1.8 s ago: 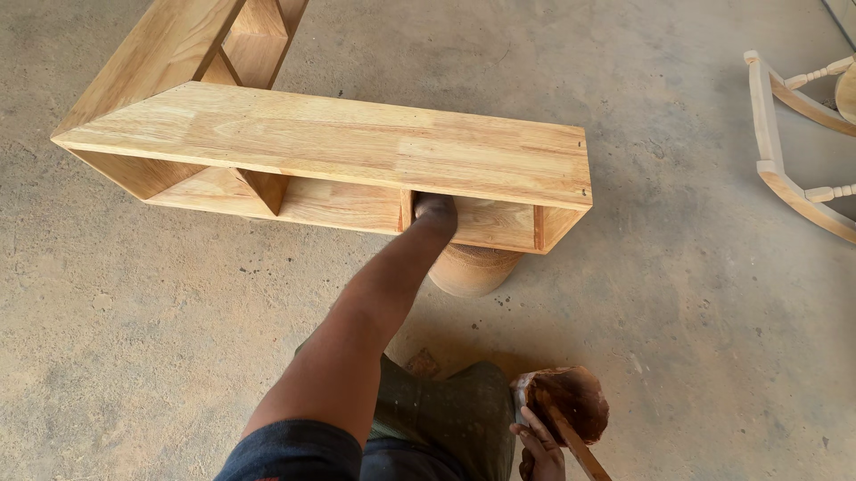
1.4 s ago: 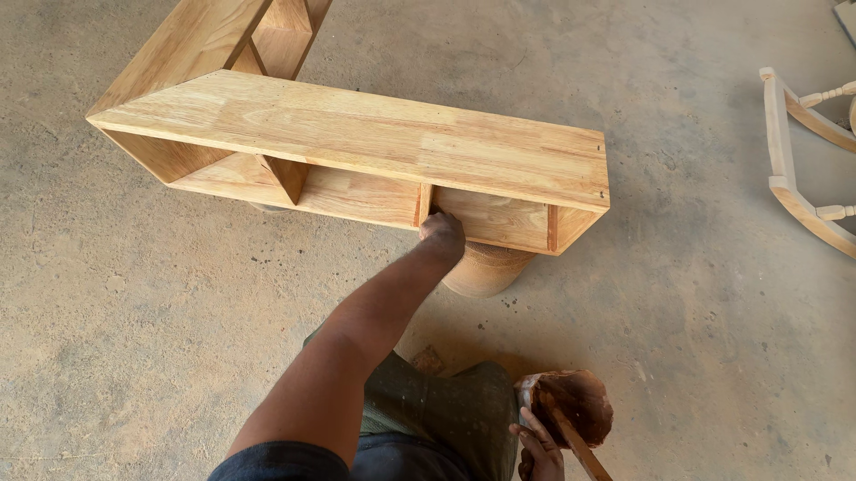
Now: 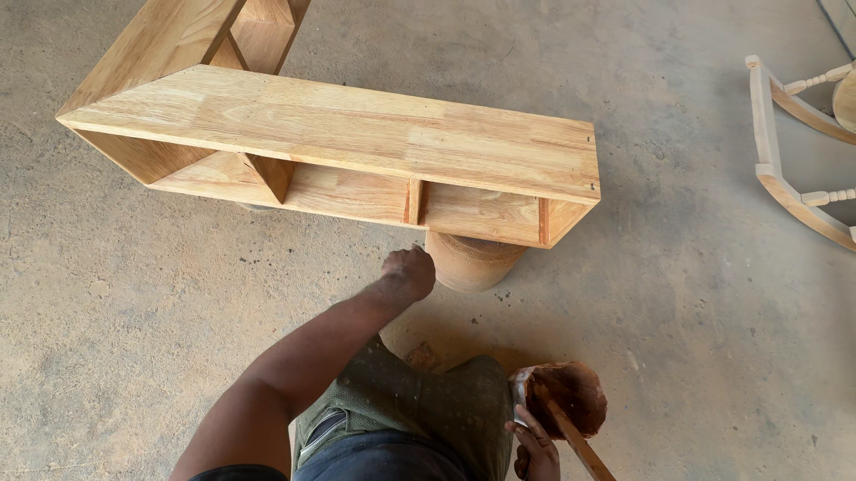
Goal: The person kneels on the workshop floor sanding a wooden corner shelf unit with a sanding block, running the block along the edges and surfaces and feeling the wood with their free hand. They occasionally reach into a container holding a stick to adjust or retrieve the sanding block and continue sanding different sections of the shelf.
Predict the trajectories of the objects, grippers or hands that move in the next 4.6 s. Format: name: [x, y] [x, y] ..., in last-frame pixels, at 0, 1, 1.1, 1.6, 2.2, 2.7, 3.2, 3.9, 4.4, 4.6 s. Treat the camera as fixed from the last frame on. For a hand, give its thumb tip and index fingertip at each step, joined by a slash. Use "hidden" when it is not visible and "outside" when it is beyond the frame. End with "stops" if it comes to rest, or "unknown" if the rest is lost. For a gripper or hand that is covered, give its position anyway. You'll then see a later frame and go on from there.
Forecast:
flat metal putty scraper: [520, 421] [506, 418] [508, 418] [523, 450] outside outside outside hidden hidden hidden
wooden stirring stick: [574, 436] [574, 436] [574, 436] [574, 436] [586, 455] outside [581, 478] [423, 381] stops
left hand: [421, 271]/[416, 242] [451, 178]/[443, 172] [448, 186]/[442, 183] [434, 256]/[409, 270] [473, 387]/[475, 372] [534, 435]/[541, 387] [521, 411]/[522, 407] [271, 190]/[276, 160] [289, 143]/[285, 114] [285, 153]/[280, 125]
right hand: [521, 430]/[521, 411] [504, 424]/[506, 406] [506, 422]/[508, 405] [528, 422]/[525, 413] [591, 451]/[589, 453] outside outside [513, 371]/[514, 380] [505, 347]/[506, 358] [503, 342]/[505, 354]

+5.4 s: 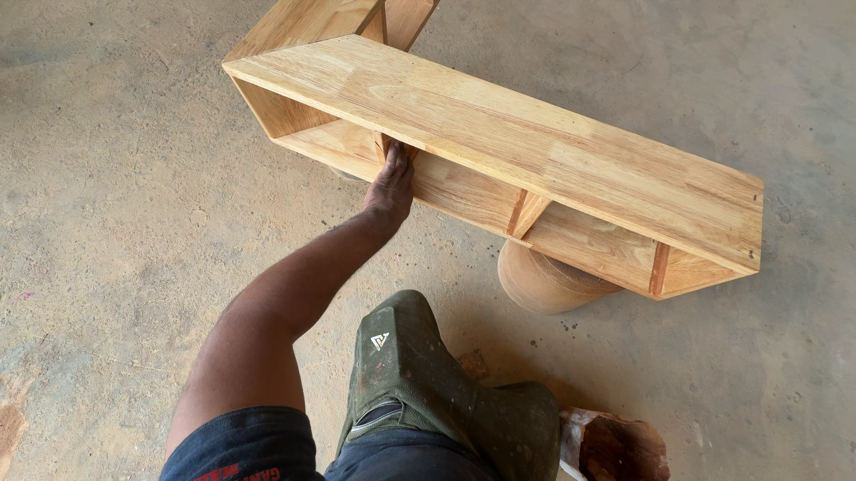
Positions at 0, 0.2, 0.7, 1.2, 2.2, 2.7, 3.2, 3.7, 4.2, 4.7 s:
flat metal putty scraper: hidden hidden [570, 425] [507, 388] [513, 394] [559, 402] [544, 428] [556, 436] [544, 421] [499, 371]
left hand: [382, 201]/[395, 174] [384, 216]/[385, 195] [488, 350]/[504, 330] [483, 350]/[510, 339] [483, 395]/[504, 361] [435, 226]/[439, 209] [436, 142]/[432, 113] [398, 202]/[389, 191] [401, 180]/[402, 160] [436, 320]/[449, 293]
right hand: [621, 405]/[616, 417] [624, 405]/[617, 418] [577, 405]/[551, 406] [527, 382]/[513, 367] [530, 385]/[524, 375] [575, 395]/[562, 381] [564, 418]/[556, 406] [616, 408]/[618, 395] [616, 403]/[617, 394] [513, 358]/[506, 347]

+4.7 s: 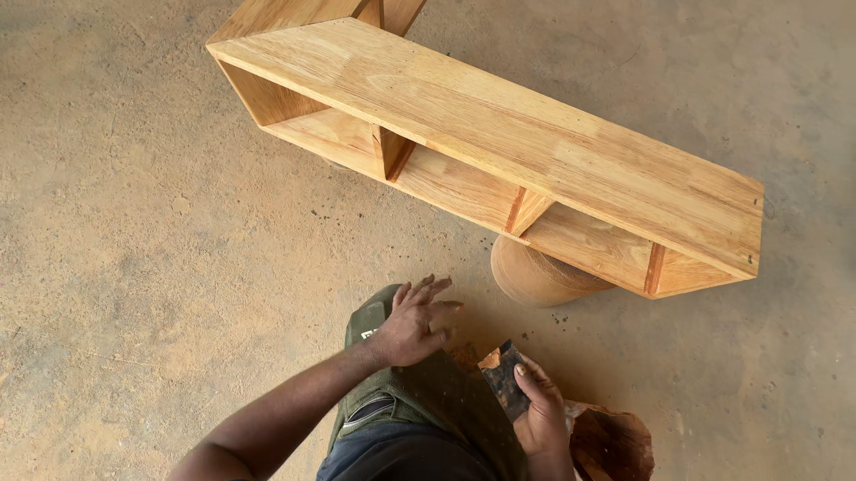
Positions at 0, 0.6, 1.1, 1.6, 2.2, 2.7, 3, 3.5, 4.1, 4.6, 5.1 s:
flat metal putty scraper: [507, 379] [492, 365] [595, 196] [573, 97] [568, 99] [570, 96] [575, 99] [576, 96] [569, 87] [566, 88] [572, 92]
left hand: [447, 330]/[459, 302] [458, 400]/[462, 370] [336, 173]/[324, 170] [336, 79]/[337, 49] [303, 102]/[322, 70] [287, 110]/[313, 77] [269, 109]/[295, 86] [244, 116]/[264, 93] [252, 120]/[266, 106] [242, 111]/[275, 89] [233, 123]/[256, 101]
right hand: [521, 367]/[513, 355] [506, 354]/[504, 342] [624, 186]/[623, 190] [594, 76]/[595, 88] [587, 85]/[587, 88] [591, 82]/[589, 84] [594, 85]/[594, 86] [597, 82]/[595, 86] [589, 75]/[588, 79] [586, 76]/[585, 78] [591, 79]/[592, 82]

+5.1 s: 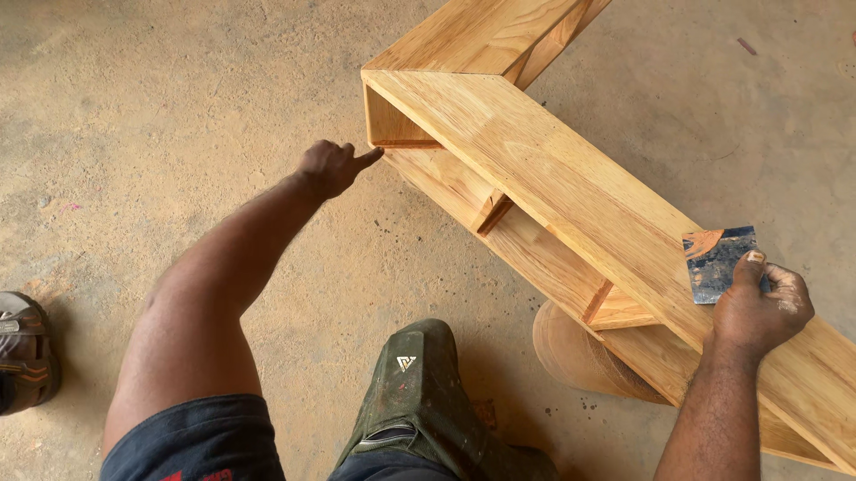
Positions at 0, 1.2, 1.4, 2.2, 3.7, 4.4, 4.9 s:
flat metal putty scraper: [722, 265] [714, 259] [714, 260] [722, 261] [527, 376] [681, 247] [686, 238]
left hand: [351, 169]/[379, 153] [417, 164]/[437, 141] [391, 160]/[405, 145] [365, 160]/[375, 151] [488, 424]/[507, 369] [421, 176]/[445, 159] [423, 155]/[433, 134]
right hand: [751, 262]/[752, 265] [743, 259]/[743, 262] [741, 256]/[742, 261] [752, 258]/[752, 264] [548, 356]/[542, 350] [714, 240]/[704, 257] [717, 233]/[711, 247]

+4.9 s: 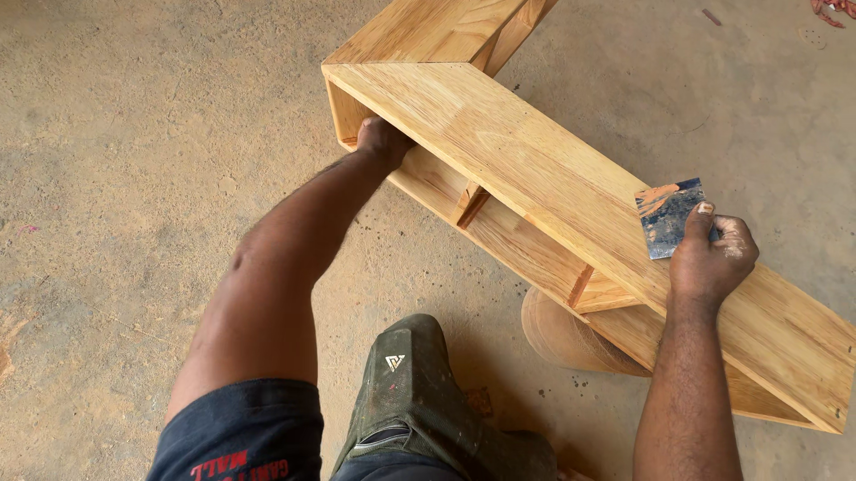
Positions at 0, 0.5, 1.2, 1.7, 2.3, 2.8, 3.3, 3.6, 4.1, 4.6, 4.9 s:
flat metal putty scraper: [673, 218] [678, 218] [678, 220] [677, 221] [674, 222] [674, 219] [676, 221] [678, 225] [679, 277] [520, 399] [520, 410]
left hand: [404, 151]/[412, 128] [398, 157]/[427, 128] [452, 155]/[456, 125] [330, 170]/[360, 140] [382, 169]/[413, 133] [380, 156]/[407, 121] [361, 163]/[385, 141] [294, 196]/[308, 165] [466, 337]/[472, 314] [482, 425]/[508, 370] [484, 434]/[505, 375]
right hand: [702, 211]/[697, 226] [711, 207]/[700, 224] [712, 213]/[700, 229] [707, 214]/[700, 225] [703, 216]/[696, 229] [704, 211]/[695, 227] [709, 214]/[699, 227] [709, 217]/[698, 230] [710, 278]/[705, 289] [544, 382]/[534, 377] [541, 392]/[531, 388]

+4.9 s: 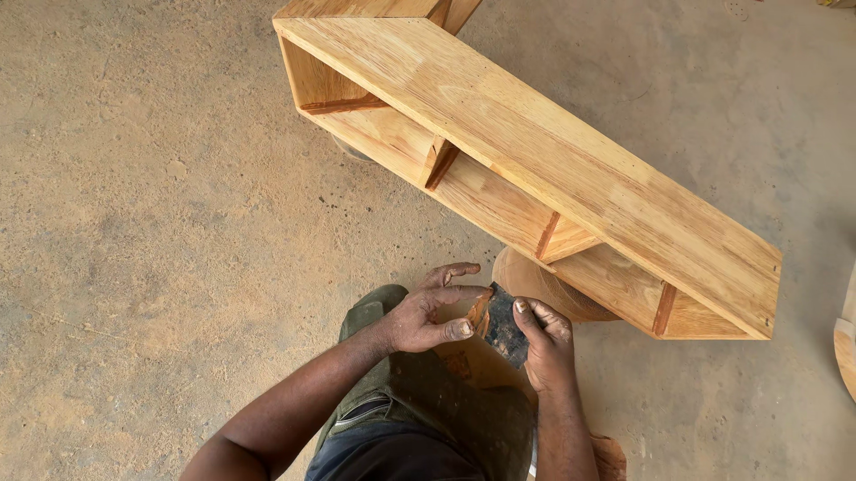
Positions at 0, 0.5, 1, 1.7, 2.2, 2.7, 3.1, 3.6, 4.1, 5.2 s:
flat metal putty scraper: [502, 323] [499, 345] outside outside outside outside outside outside [529, 437] [519, 356]
left hand: [473, 334]/[487, 288] [439, 363]/[446, 352] [536, 426]/[541, 420] [519, 460]/[527, 455] [532, 476]/[536, 466] outside/[586, 472] outside [573, 438]/[578, 451] [536, 402]/[560, 402] [485, 354]/[490, 346]
right hand: [519, 304]/[510, 304] [525, 340]/[515, 347] outside outside outside outside outside outside [548, 431]/[540, 419] [535, 344]/[531, 336]

